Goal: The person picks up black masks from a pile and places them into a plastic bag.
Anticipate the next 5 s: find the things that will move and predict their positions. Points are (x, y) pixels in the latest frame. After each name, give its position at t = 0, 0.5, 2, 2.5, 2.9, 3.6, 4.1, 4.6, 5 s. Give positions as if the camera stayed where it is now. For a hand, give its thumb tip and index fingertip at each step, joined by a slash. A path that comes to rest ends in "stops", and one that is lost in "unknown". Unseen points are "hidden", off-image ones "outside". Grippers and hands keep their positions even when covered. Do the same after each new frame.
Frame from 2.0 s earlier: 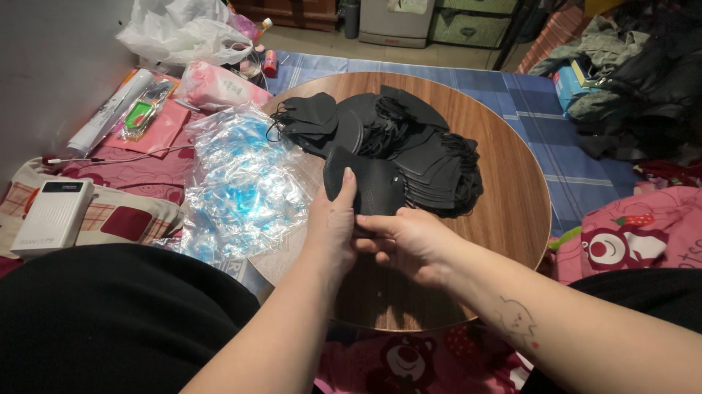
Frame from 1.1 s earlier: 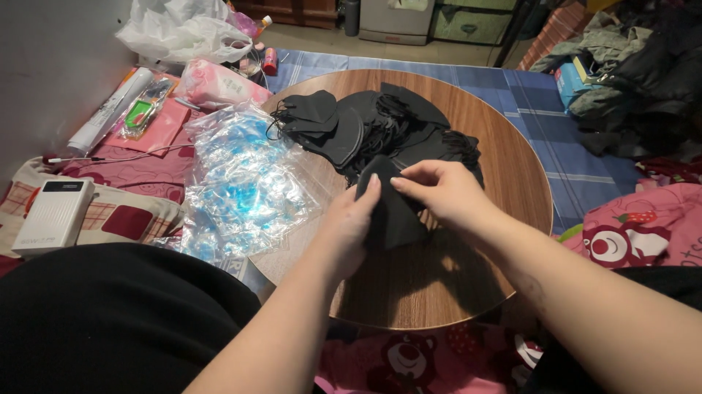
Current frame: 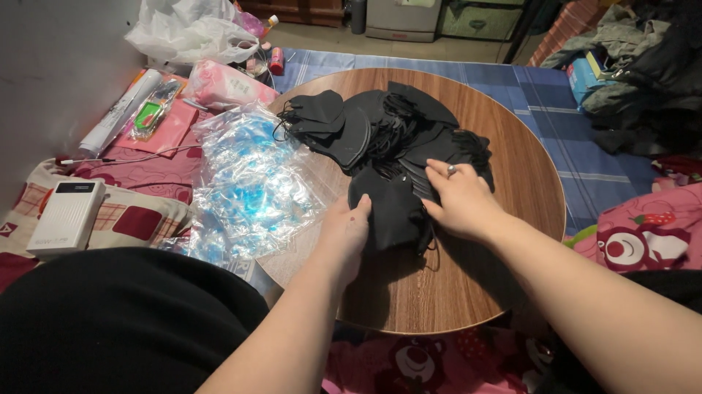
stack of black masks: (386, 210) (375, 205) (375, 195) (402, 214) (411, 201) (411, 207) (401, 215) (429, 268) (426, 270)
black face mask: (433, 159) (403, 177) hidden (403, 221) hidden hidden hidden hidden hidden
left hand: (364, 188)/(366, 193) (354, 180)/(364, 184) (361, 165)/(373, 176) (378, 172)/(389, 209) (405, 187)/(373, 175) (409, 174)/(379, 157) (405, 184)/(398, 191) (441, 244)/(437, 242) (438, 248)/(435, 247)
right hand: (426, 206)/(430, 173) (415, 188)/(404, 164) (391, 199)/(380, 178) (399, 180)/(395, 171) (419, 167)/(419, 168) (421, 169)/(422, 183) (400, 187)/(397, 178) (399, 218)/(391, 194) (408, 228)/(392, 206)

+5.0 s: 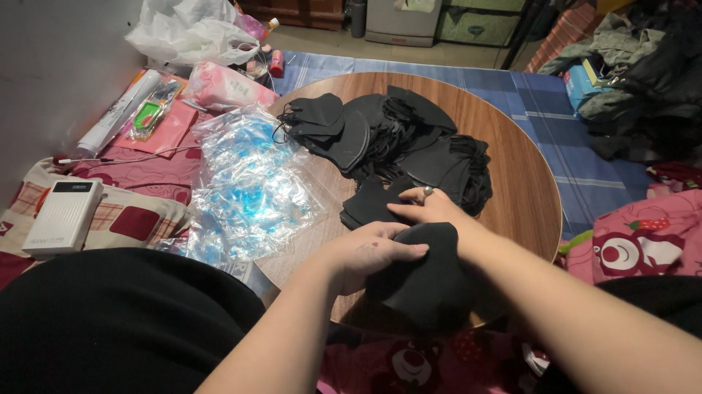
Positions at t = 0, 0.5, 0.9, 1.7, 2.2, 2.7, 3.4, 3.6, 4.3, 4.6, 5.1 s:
stack of black masks: (423, 271) (411, 268) (410, 277) (411, 280) (407, 282) (407, 293) (411, 256) (398, 237) (381, 207) (393, 206) (398, 209)
black face mask: (372, 204) (372, 204) (372, 204) (379, 204) (373, 208) (375, 210) (397, 154) (414, 163) (413, 197) (401, 208) (402, 212)
left hand: (435, 250)/(433, 249) (424, 242)/(419, 241) (424, 251)/(419, 252) (419, 257)/(417, 253) (400, 248)/(398, 250) (416, 271)/(413, 273) (417, 226)/(414, 231) (399, 204)/(400, 203) (378, 175)/(382, 177) (369, 159)/(392, 170) (391, 174)/(400, 177)
right hand: (406, 230)/(390, 208) (420, 224)/(406, 209) (422, 225)/(411, 208) (427, 224)/(412, 213) (414, 227)/(413, 227) (403, 242)/(405, 236) (424, 156)/(425, 146) (429, 136)/(427, 127) (417, 155)/(422, 157) (397, 174)/(404, 169) (400, 179)/(411, 174)

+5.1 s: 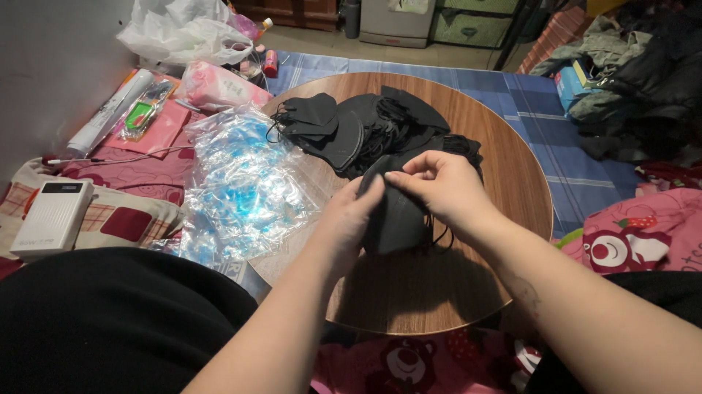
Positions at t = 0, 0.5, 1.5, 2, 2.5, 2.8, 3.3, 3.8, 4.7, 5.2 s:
stack of black masks: (391, 208) (386, 205) (381, 199) (377, 199) (378, 199) (377, 199) (367, 194) (383, 211) (394, 215) (388, 204)
black face mask: hidden hidden hidden hidden (418, 151) (444, 123) (395, 212) (394, 216) (397, 217) (391, 205)
left hand: (383, 173)/(393, 176) (371, 172)/(371, 177) (367, 162)/(363, 167) (363, 161)/(361, 168) (363, 161)/(363, 166) (364, 164)/(365, 171) (370, 171)/(373, 181) (350, 166)/(377, 182) (385, 183)/(383, 185) (372, 173)/(375, 178)
right hand: (393, 177)/(404, 173) (392, 174)/(385, 160) (392, 238)/(393, 228) (404, 222)/(407, 223) (426, 147)/(426, 152) (477, 97)/(464, 108) (386, 189)/(392, 180) (389, 190)/(396, 184) (391, 188)/(401, 186) (399, 168)/(396, 175)

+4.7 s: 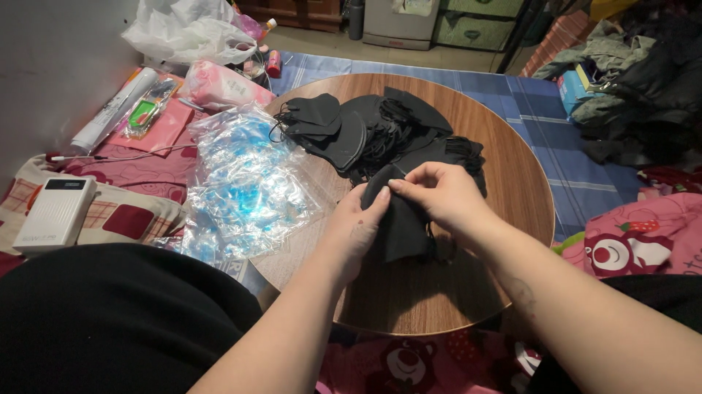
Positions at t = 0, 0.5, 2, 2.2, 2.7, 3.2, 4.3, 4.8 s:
stack of black masks: (396, 216) (391, 204) (317, 169) (309, 167) (354, 193) (384, 205) (393, 208) (375, 193)
black face mask: hidden hidden (382, 218) (409, 165) (398, 198) (394, 210) (395, 209) hidden
left hand: (387, 183)/(385, 185) (375, 173)/(378, 178) (287, 144)/(295, 151) (277, 142)/(289, 149) (357, 162)/(357, 166) (370, 160)/(388, 179) (384, 174)/(382, 178) (353, 160)/(350, 165)
right hand: (393, 188)/(403, 186) (402, 168)/(399, 175) (413, 214)/(397, 196) (433, 155)/(430, 152) (400, 169)/(401, 172) (384, 189)/(389, 187) (387, 173)/(399, 159) (403, 176)/(411, 182)

